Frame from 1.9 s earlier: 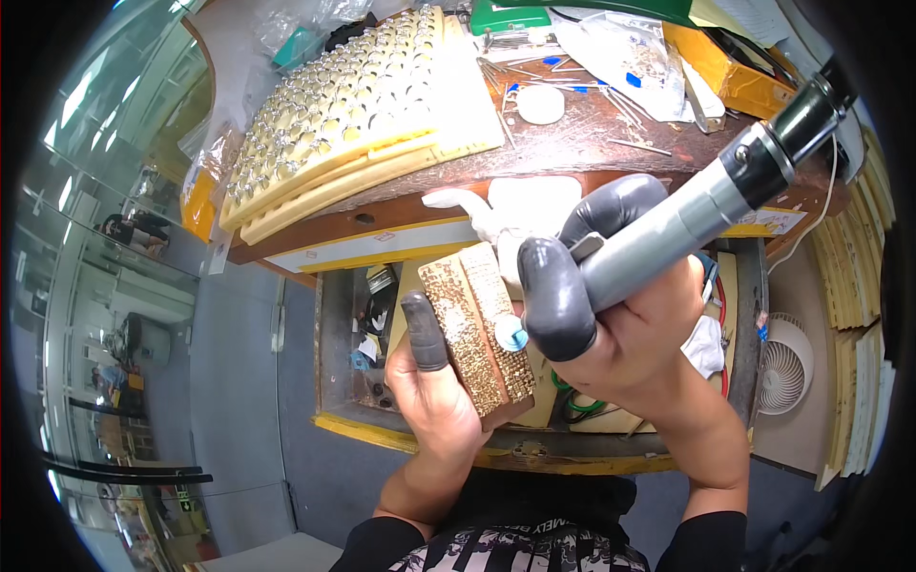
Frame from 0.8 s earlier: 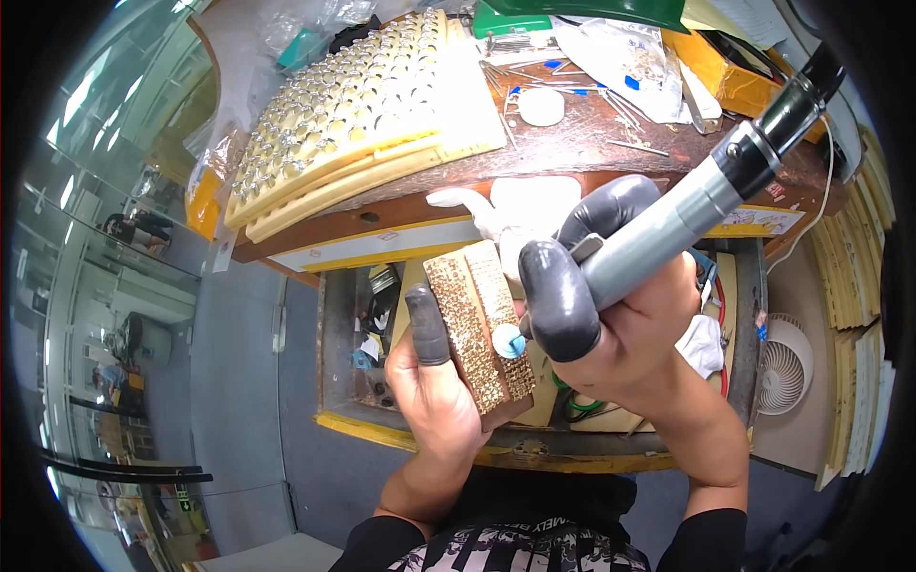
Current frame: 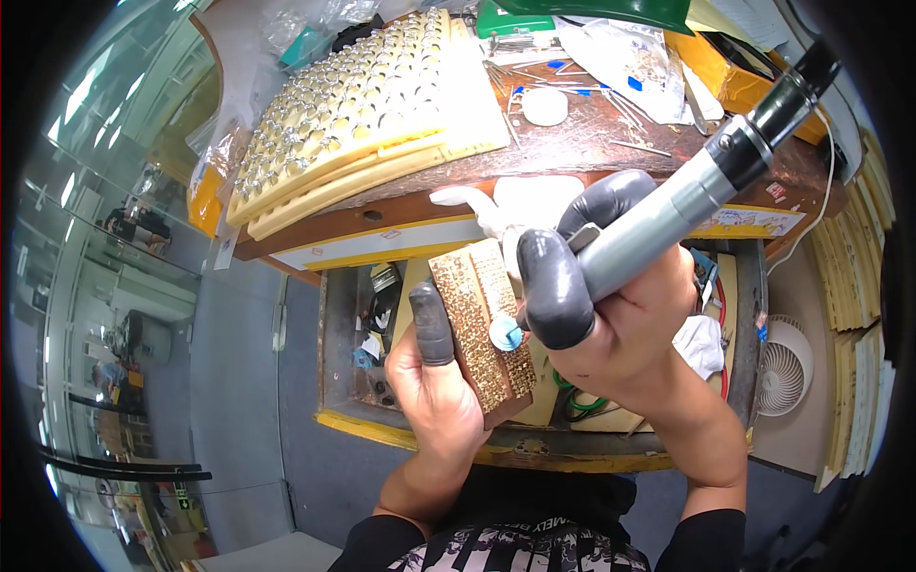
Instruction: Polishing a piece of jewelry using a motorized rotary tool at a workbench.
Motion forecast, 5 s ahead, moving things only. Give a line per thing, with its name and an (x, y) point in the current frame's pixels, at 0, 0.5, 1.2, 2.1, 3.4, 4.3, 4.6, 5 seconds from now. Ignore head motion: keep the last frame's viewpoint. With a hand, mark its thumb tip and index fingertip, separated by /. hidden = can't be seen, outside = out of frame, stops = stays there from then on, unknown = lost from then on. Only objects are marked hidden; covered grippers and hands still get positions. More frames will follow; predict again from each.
grey rotary tool handpiece: (671, 210) (670, 204) (675, 209) (669, 202) (679, 232) (684, 238) (688, 230) (682, 227)
wooden block with gold jewelry: (482, 327) (480, 326) (480, 326) (474, 327) (462, 332) stops
left hand: (415, 303)/(478, 278) (414, 304)/(475, 278) (408, 308)/(469, 284) (401, 295)/(459, 282) (391, 292)/(458, 285) (403, 294)/(462, 282) (396, 295)/(460, 281) (404, 295)/(463, 286)
right hand: (543, 241)/(548, 271) (530, 248)/(559, 258) (533, 249)/(556, 274) (529, 254)/(560, 274) (527, 262)/(539, 281) (520, 272)/(535, 279) (525, 266)/(540, 275) (522, 261)/(538, 275)

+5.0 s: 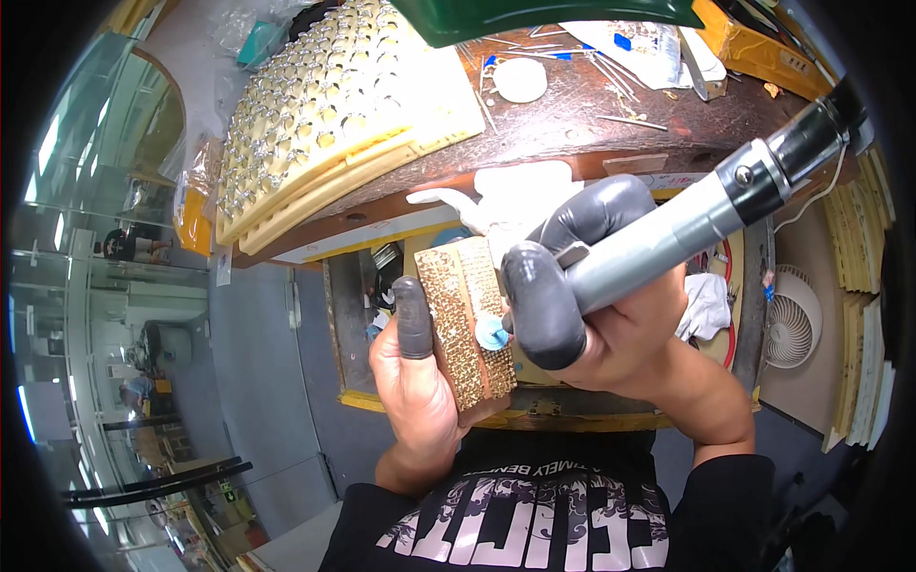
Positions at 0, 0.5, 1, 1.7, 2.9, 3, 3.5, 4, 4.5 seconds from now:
grey rotary tool handpiece: (681, 227) (682, 228) (678, 229) (668, 234) (638, 217) (636, 214) (638, 218) (649, 218) (663, 214)
right hand: (509, 271)/(528, 282) (513, 267)/(527, 280) (505, 280)/(528, 289) (504, 279)/(540, 285) (491, 289)/(533, 280) (492, 279)/(534, 273) (494, 273)/(532, 274) (494, 277)/(533, 274) (493, 291)/(533, 268)

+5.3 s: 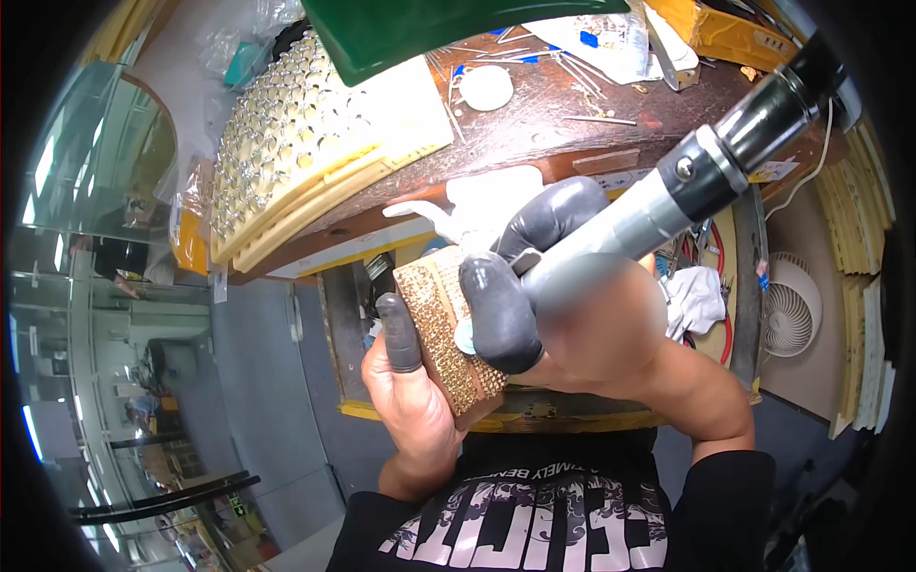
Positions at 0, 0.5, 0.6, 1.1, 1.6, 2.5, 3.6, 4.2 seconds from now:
grey rotary tool handpiece: (638, 220) (638, 213) (636, 219) (628, 228) (624, 233) (622, 216) (639, 221) (633, 220)
right hand: (467, 296)/(490, 290) (466, 290)/(493, 282) (463, 296)/(495, 287) (463, 299)/(494, 286) (462, 307)/(491, 285) (458, 305)/(494, 276) (471, 301)/(500, 279) (479, 285)/(511, 275)

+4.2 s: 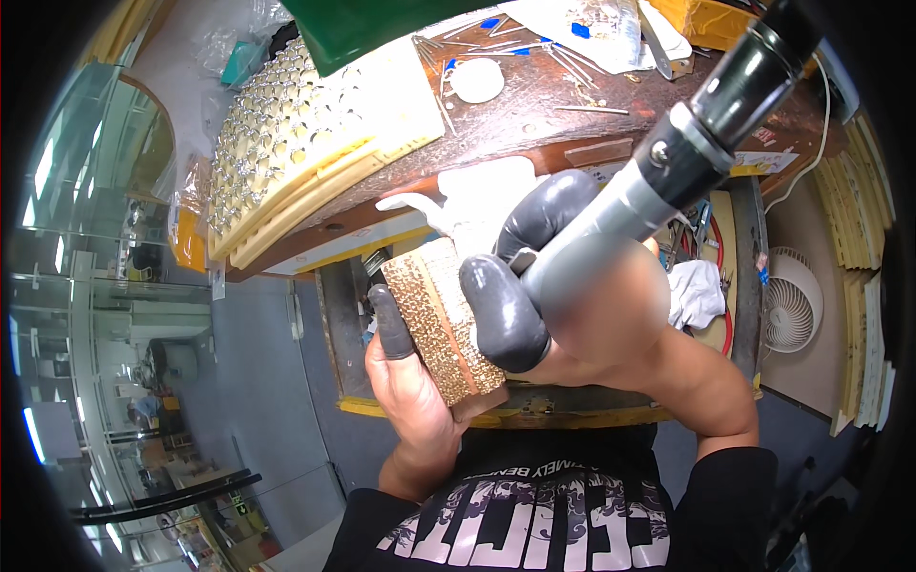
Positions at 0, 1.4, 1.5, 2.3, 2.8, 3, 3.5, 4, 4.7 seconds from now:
grey rotary tool handpiece: (627, 209) (650, 202) (650, 201) (647, 212) (643, 204) (644, 203) (649, 214) (653, 217) (639, 220)

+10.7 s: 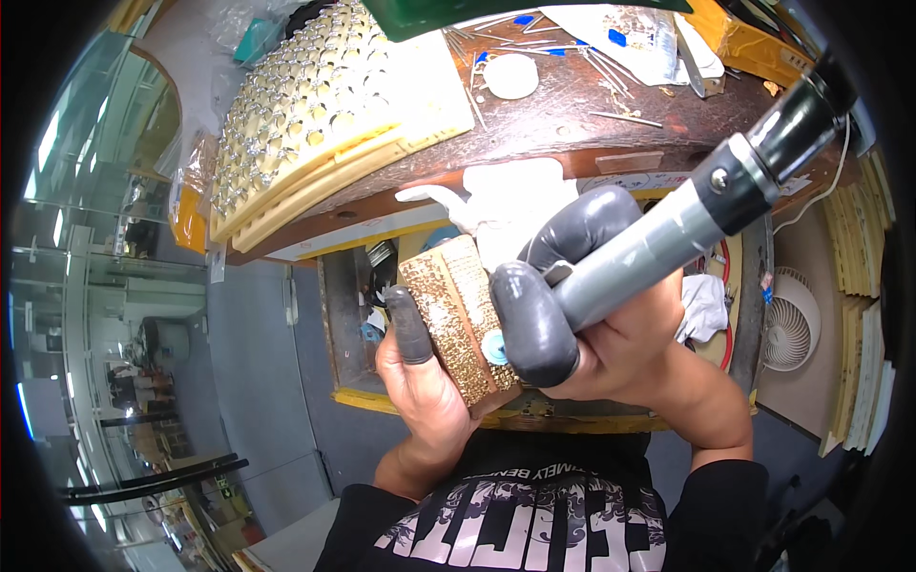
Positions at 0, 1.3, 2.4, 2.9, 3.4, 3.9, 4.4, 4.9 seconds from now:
right hand: (495, 296)/(520, 281) (502, 279)/(523, 285) (508, 277)/(526, 287) (505, 290)/(511, 280) stops

